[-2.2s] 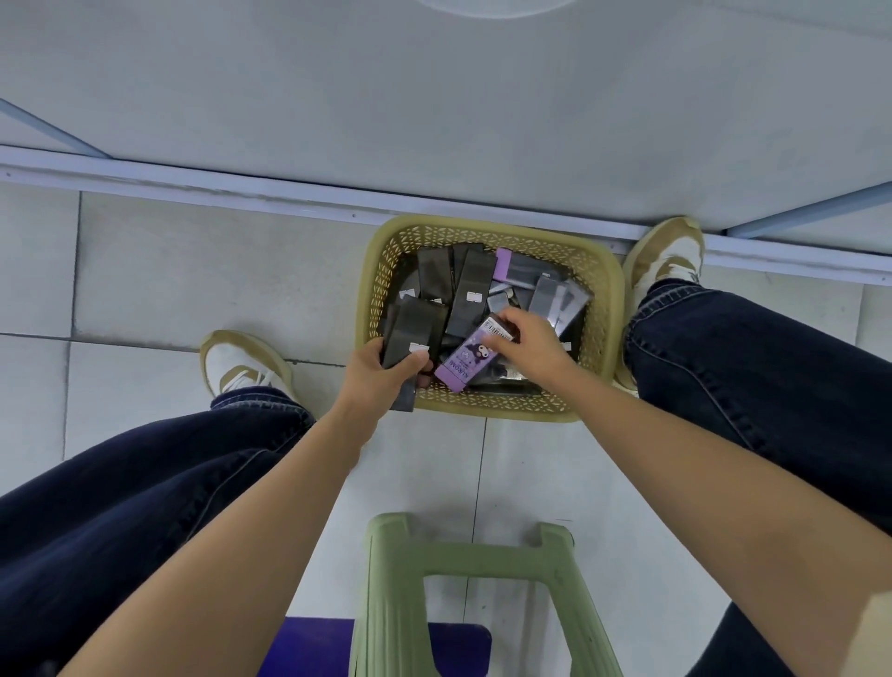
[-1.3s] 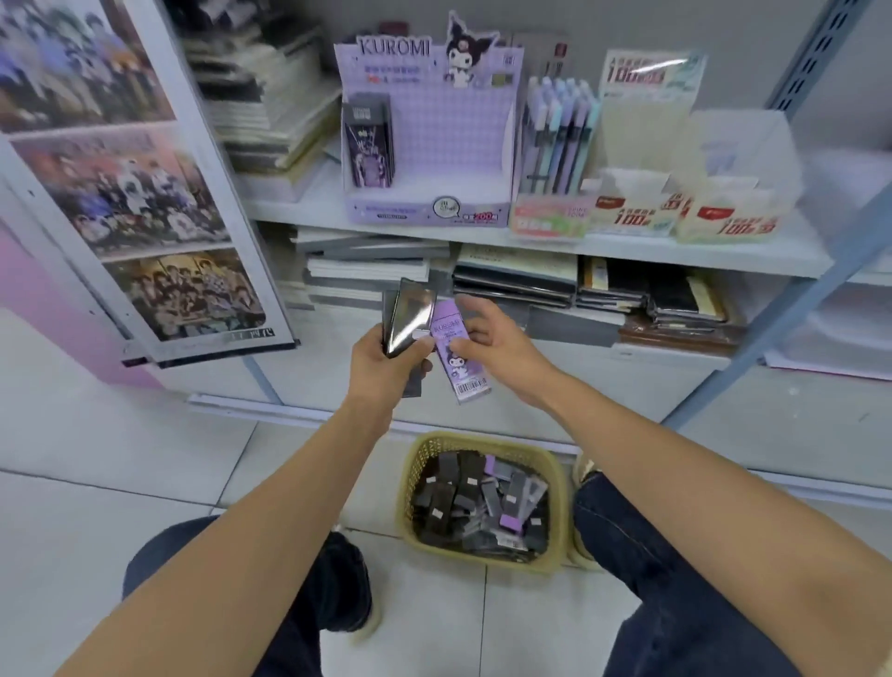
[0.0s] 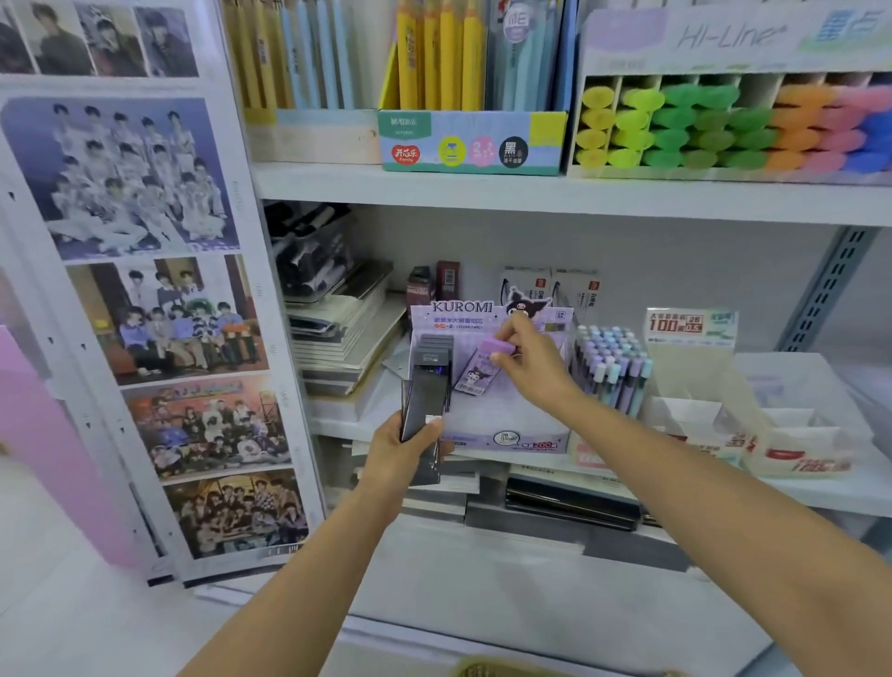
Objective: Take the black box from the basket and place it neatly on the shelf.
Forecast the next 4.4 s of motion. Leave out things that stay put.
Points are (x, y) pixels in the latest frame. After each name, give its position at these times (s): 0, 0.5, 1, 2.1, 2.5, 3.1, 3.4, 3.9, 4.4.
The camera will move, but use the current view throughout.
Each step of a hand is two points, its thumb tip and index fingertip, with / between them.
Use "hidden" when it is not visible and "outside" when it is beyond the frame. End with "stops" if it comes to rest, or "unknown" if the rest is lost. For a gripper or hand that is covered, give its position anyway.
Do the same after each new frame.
black box with dark picture: (425, 405) (422, 406) (450, 408) (494, 405) (505, 373) (509, 363) (510, 366) (506, 371) hidden
black box with orange picture: (420, 444) (415, 446) (434, 437) (442, 412) (424, 423) (426, 424) (426, 425) (427, 420) (465, 393)
left hand: (441, 418)/(439, 413) (440, 416)/(438, 411) (471, 426)/(459, 418) (486, 411)/(472, 401) (451, 429)/(439, 414) (445, 432)/(438, 414) (445, 430)/(441, 415) (445, 427)/(440, 408) (452, 414)/(446, 421)
right hand: (493, 356)/(498, 344) (482, 341)/(477, 333) (461, 376)/(452, 360) (515, 401)/(502, 414) (520, 353)/(522, 334) (523, 347)/(522, 333) (522, 348)/(516, 334) (521, 348)/(515, 339) (492, 362)/(483, 356)

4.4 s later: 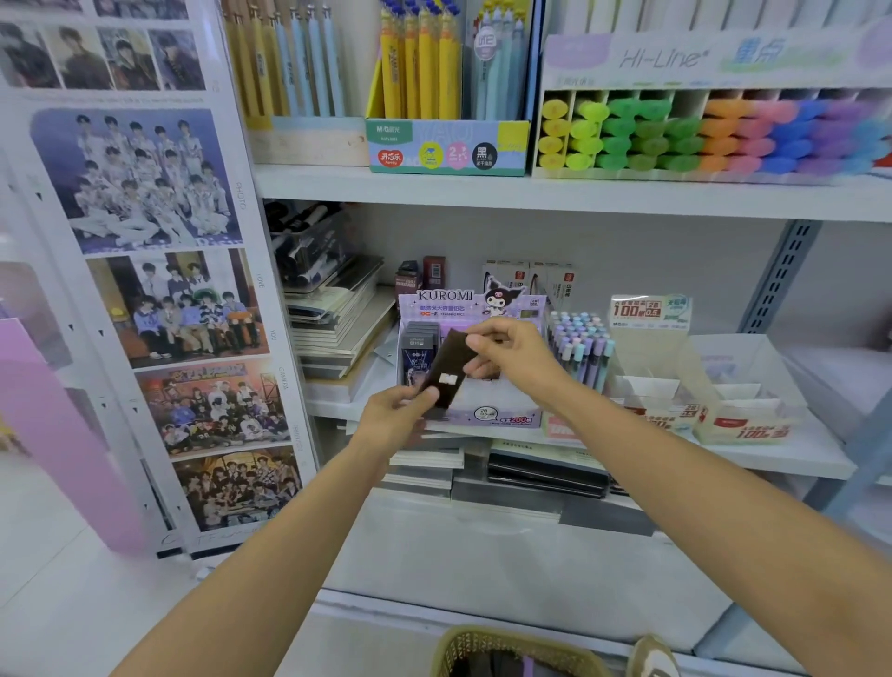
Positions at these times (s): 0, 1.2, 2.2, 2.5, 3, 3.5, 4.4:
black box with orange picture: (447, 373) (431, 363) (419, 369) stops
left hand: (435, 389)/(430, 397) (405, 450)/(411, 392) (410, 451)/(414, 392) (417, 536)/(427, 503) outside outside outside
right hand: (470, 342)/(462, 337) (439, 348)/(440, 337) (424, 371)/(415, 329) (451, 498)/(438, 485) outside outside outside

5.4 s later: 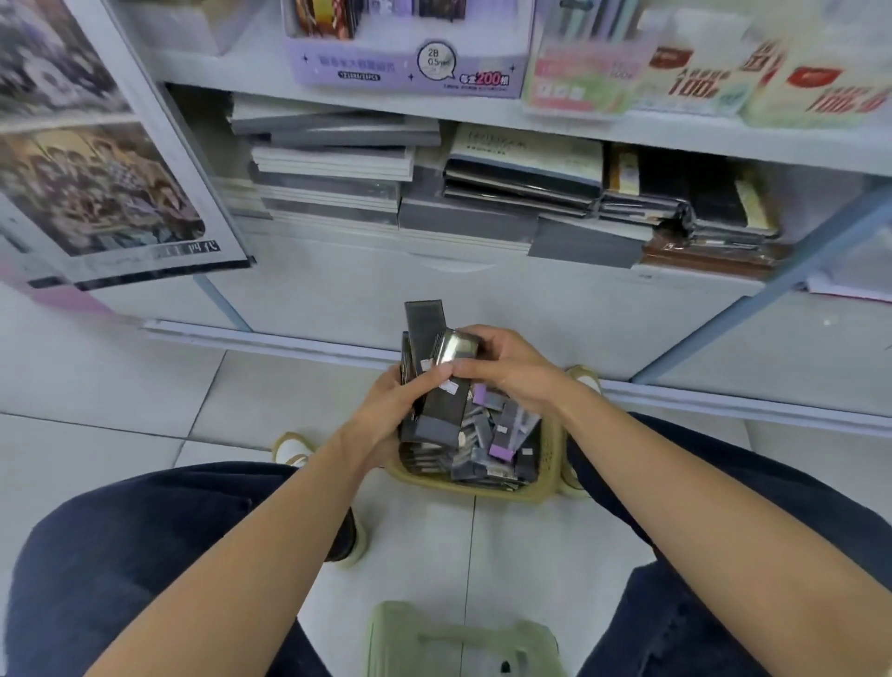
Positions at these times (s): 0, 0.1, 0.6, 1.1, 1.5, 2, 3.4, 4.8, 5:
black box with orange-red picture: (449, 388) (452, 379) (486, 293) (490, 262) (513, 243) (494, 230) outside outside outside
black box with shiny picture: hidden hidden (431, 342) (428, 317) (404, 269) (400, 275) (312, 43) (284, 36) (283, 33)
black box with red picture: (425, 332) (422, 329) (414, 250) (411, 204) (362, 134) (379, 135) outside outside outside
black box with purple picture: hidden hidden (386, 291) (371, 247) (323, 189) (324, 196) outside outside outside
left hand: (453, 368)/(456, 365) (461, 367)/(463, 358) (459, 308)/(450, 298) (467, 282)/(431, 254) (437, 211)/(364, 195) (437, 226)/(399, 208) outside outside outside
right hand: (449, 370)/(443, 343) (453, 356)/(455, 320) (489, 260)/(495, 230) (490, 258)/(528, 193) (519, 250)/(491, 207) (507, 231)/(529, 199) outside outside outside

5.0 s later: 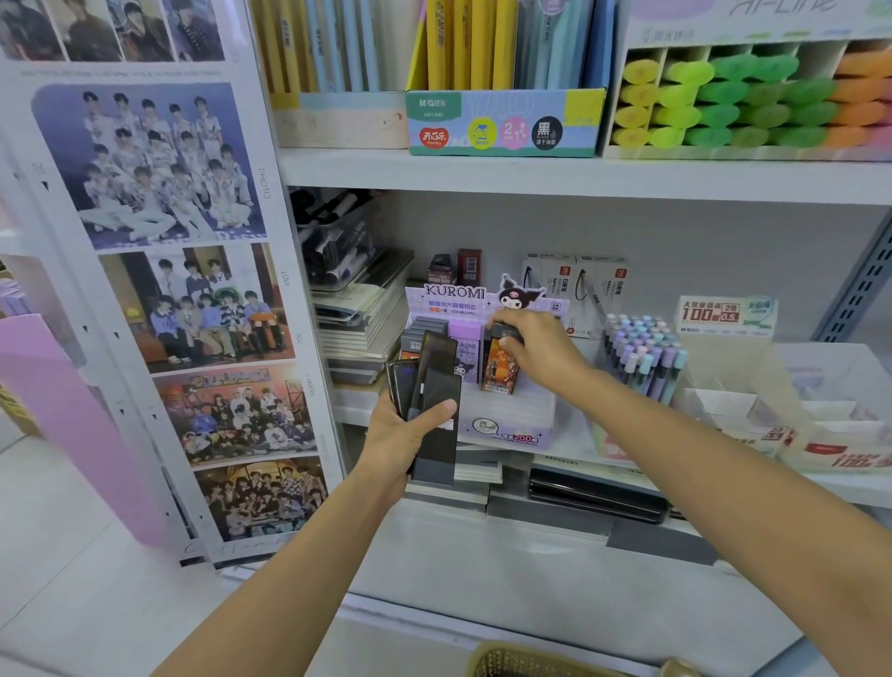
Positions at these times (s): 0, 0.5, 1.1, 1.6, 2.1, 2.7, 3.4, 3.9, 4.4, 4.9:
black box with shiny picture: (438, 429) (442, 432) (490, 372) (500, 379) (505, 377) (517, 414) (503, 366) (498, 369) (508, 368) (508, 368)
black box with red picture: (438, 357) (443, 360) (468, 458) (471, 426) (477, 422) (468, 445) (440, 432) (436, 425) (485, 417) (530, 395)
black box with purple picture: (404, 387) (410, 389) (443, 398) (423, 383) (429, 378) (446, 392) (405, 390) (397, 386) (412, 376) (437, 405)
left hand: (454, 406)/(433, 381) (461, 412)/(435, 384) (497, 433)/(474, 396) (478, 387)/(459, 375) (484, 380)/(462, 368) (495, 414)/(474, 392) (448, 403)/(425, 391) (445, 400)/(427, 390) (461, 375)/(434, 375) (473, 396)/(472, 408)
right hand: (505, 339)/(488, 325) (502, 355)/(491, 322) (509, 326)/(507, 332) (513, 404)/(507, 368) (526, 382)/(497, 391) (506, 365)/(494, 344) (519, 343)/(507, 321) (514, 363)/(506, 333) (505, 430)/(497, 407) (566, 395)/(555, 365)

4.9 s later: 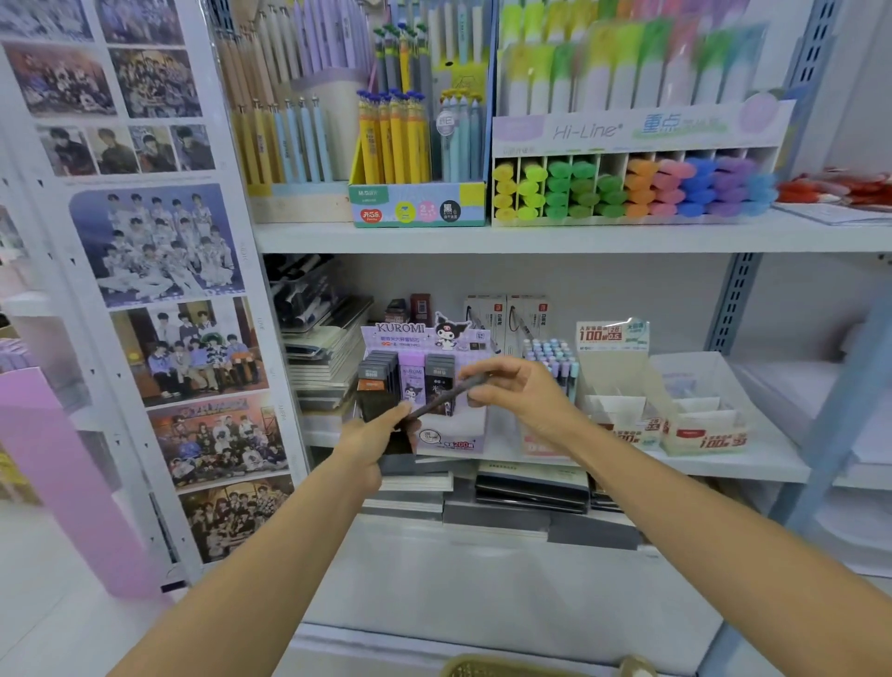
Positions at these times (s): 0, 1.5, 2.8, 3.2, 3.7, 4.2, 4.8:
black box with purple picture: (382, 415) (394, 434) (462, 430) (461, 376) (444, 398) (437, 401) (436, 403)
black box with brown picture: hidden (378, 413) (411, 399) (386, 415) (379, 427) (390, 427) (437, 379)
left hand: (410, 406)/(410, 416) (401, 416)/(398, 409) (447, 411)/(437, 395) (396, 407)/(398, 405) (388, 418)/(388, 413) (399, 418)/(396, 413) (400, 384)/(416, 417)
right hand: (471, 396)/(463, 374) (441, 378)/(431, 358) (458, 382)/(451, 360) (470, 355)/(467, 344) (442, 378)/(436, 366) (443, 384)/(432, 369) (453, 374)/(447, 363)

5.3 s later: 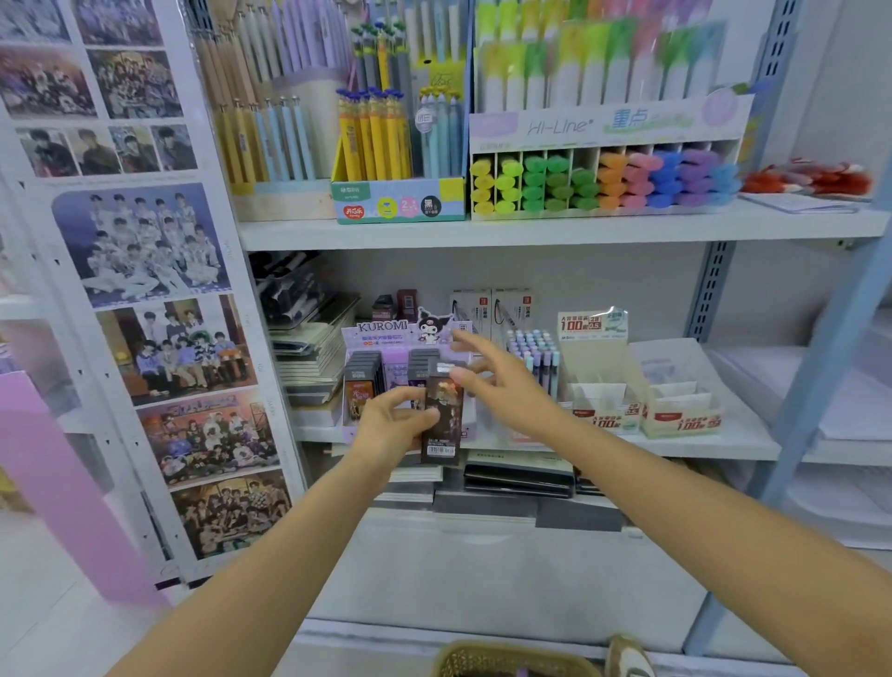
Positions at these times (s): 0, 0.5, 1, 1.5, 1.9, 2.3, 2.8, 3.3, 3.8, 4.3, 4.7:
black box with brown picture: (443, 415) (474, 353) (458, 374) (454, 376) (458, 376) (458, 376) hidden hidden hidden hidden hidden
left hand: (436, 412)/(434, 397) (423, 450)/(414, 405) (415, 453)/(414, 406) (415, 456)/(414, 407) (416, 459)/(406, 406) outside/(436, 663) outside outside outside outside outside
right hand: (451, 368)/(447, 333) (475, 330)/(469, 321) (454, 353)/(446, 347) (465, 373)/(444, 335) (453, 385)/(441, 358) (480, 619)/(467, 615) outside outside outside outside outside

